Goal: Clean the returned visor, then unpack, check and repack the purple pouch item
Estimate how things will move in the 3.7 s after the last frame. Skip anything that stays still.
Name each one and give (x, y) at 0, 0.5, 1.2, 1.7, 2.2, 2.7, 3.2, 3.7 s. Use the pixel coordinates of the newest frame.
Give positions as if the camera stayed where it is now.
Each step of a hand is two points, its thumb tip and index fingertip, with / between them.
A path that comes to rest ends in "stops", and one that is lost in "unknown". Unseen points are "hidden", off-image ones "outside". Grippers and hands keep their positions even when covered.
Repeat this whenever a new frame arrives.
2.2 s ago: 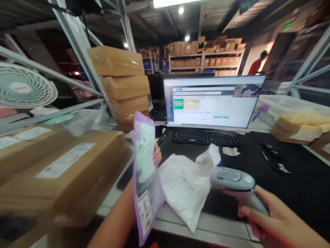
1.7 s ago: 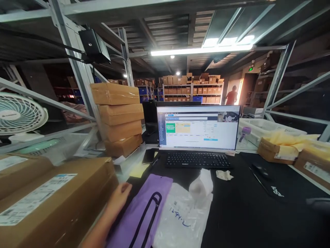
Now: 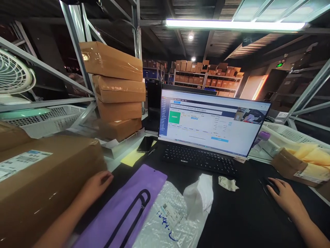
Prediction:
black computer mouse: (271, 186) (272, 185) (273, 189) (275, 190) (274, 188) (280, 189) stops

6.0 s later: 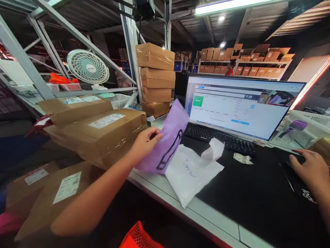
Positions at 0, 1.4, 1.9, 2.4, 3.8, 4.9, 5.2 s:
purple plastic pouch: (166, 140) hidden (326, 117) hidden outside (222, 205) (215, 212)
white bubble mailer: (192, 169) (192, 172) (198, 145) (193, 154) (252, 145) stops
black computer mouse: (298, 160) hidden hidden hidden (297, 173) stops
left hand: (163, 135)/(157, 139) (189, 155)/(189, 157) (194, 149)/(198, 149) (193, 177)/(198, 179) (215, 218)/(218, 210) (220, 220)/(213, 195) (211, 220)/(208, 195)

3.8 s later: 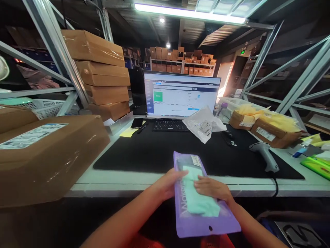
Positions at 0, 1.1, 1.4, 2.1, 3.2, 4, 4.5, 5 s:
purple plastic pouch: (200, 195) (193, 167) (190, 174) (220, 162) (299, 201) (205, 217) (185, 205) (197, 181)
white bubble mailer: (204, 124) (204, 124) (204, 124) (204, 124) (193, 179) (176, 171) (186, 157) (176, 174)
left hand: (191, 176)/(192, 172) (193, 175)/(187, 165) (188, 179)/(183, 166) (214, 162)/(215, 145) (181, 160)/(173, 164) (172, 171)/(178, 171) (180, 171)/(184, 160) (181, 161)/(182, 163)
right hand: (205, 197)/(195, 192) (203, 181)/(204, 171) (199, 176)/(199, 162) (231, 166)/(229, 164) (288, 210)/(292, 213) (218, 207)/(210, 203) (200, 195)/(195, 199) (210, 187)/(207, 190)

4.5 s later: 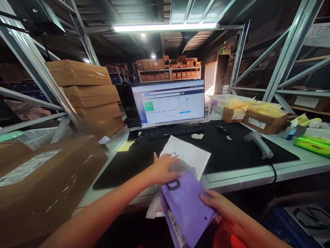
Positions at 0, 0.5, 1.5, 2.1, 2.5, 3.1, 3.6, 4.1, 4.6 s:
purple plastic pouch: (188, 208) (196, 181) (202, 180) (190, 170) (187, 168) (190, 162) (187, 160) (188, 154) (189, 156)
white bubble mailer: (183, 160) (177, 178) (190, 164) (177, 176) (176, 175) (179, 172) (183, 174) (180, 171) (178, 172)
left hand: (179, 175)/(181, 163) (179, 165)/(180, 167) (184, 168)/(194, 167) (171, 173)/(182, 162) (170, 177)/(182, 167) (172, 179)/(183, 162) (177, 190)/(177, 177) (178, 203)/(189, 188) (177, 204)/(184, 193)
right hand: (200, 194)/(197, 200) (208, 185)/(207, 188) (209, 175)/(215, 179) (194, 164)/(193, 167) (183, 160)/(184, 166) (197, 182)/(191, 171) (210, 187)/(204, 178) (201, 159)/(197, 153) (196, 154)/(193, 147)

